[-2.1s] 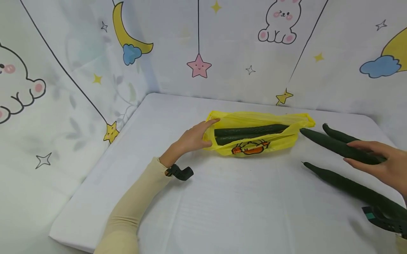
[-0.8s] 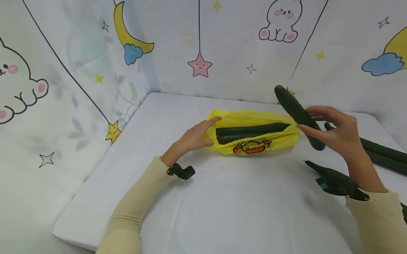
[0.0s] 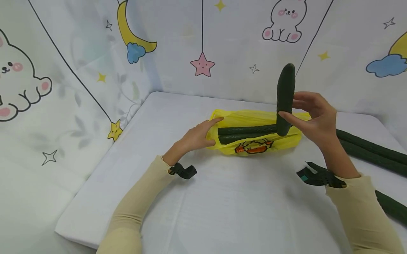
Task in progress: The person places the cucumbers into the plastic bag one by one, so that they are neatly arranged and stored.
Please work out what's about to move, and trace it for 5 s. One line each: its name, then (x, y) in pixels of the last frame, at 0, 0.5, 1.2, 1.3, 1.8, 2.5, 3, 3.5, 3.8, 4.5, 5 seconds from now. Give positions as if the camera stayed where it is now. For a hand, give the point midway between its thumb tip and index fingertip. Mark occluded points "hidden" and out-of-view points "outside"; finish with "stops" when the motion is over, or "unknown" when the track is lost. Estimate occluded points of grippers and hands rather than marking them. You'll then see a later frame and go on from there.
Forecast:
dark green cucumber: (285, 100) (273, 113) (267, 124) (265, 125) (256, 127) stops
right hand: (288, 105) (275, 109) (265, 123) (264, 125) (258, 127) (255, 130) (256, 128) (261, 124) (268, 124) (294, 134) (311, 149)

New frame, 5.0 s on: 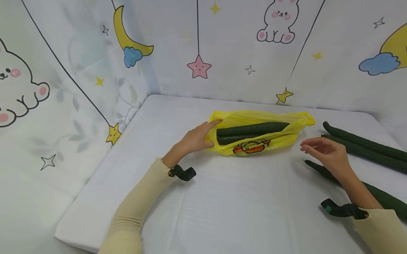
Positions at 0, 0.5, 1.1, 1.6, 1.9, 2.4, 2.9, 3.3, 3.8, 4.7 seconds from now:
dark green cucumber with a pointed tip: (367, 190) (367, 190) (367, 190) (367, 190) (367, 190) (358, 184) (351, 179) (350, 173) (338, 160) (304, 136)
right hand: (307, 147) (325, 159) (337, 169) (348, 179) (359, 186) (363, 188) (356, 183) (352, 174) (341, 162) (313, 142)

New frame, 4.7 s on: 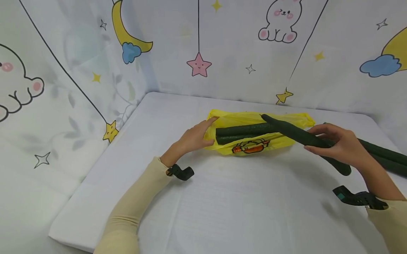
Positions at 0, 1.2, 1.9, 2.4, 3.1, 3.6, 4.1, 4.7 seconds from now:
dark green cucumber with a pointed tip: (308, 139) (274, 109) (257, 102) (246, 109) (247, 117) (248, 119) (251, 117) (252, 119)
right hand: (313, 143) (282, 115) (262, 104) (246, 110) (244, 119) (247, 121) (252, 120) (253, 120)

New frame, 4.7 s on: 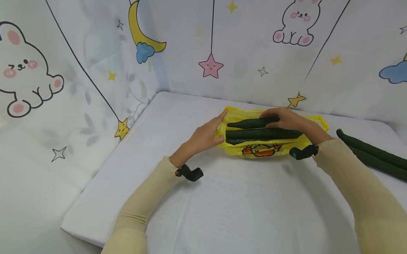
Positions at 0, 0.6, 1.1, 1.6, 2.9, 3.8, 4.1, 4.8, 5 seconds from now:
left hand: (226, 123) (227, 124) (228, 125) (228, 125) (234, 136) stops
right hand: (265, 123) (262, 124) (262, 124) (263, 125) (281, 125) (310, 116) (322, 118) (341, 136) (346, 141)

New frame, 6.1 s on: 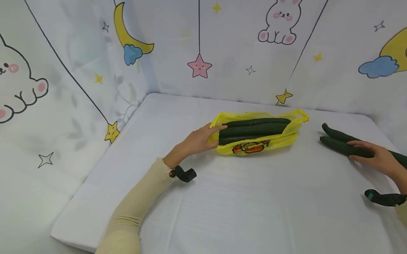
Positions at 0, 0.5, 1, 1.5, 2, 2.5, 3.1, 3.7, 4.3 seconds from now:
dark green cucumber: (362, 152) (356, 150) (358, 142) (353, 133) (338, 117) (327, 112) (307, 100) (280, 98) (264, 107)
right hand: (351, 149) (351, 149) (356, 141) (356, 130) (343, 115) (327, 109) (305, 97) (281, 97) (268, 108)

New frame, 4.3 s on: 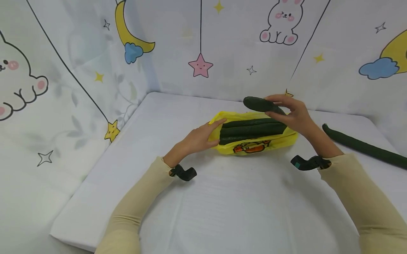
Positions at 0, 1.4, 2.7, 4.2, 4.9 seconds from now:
dark green cucumber: (270, 107) (255, 120) stops
right hand: (270, 108) (246, 121) (253, 127) (321, 115) (355, 132)

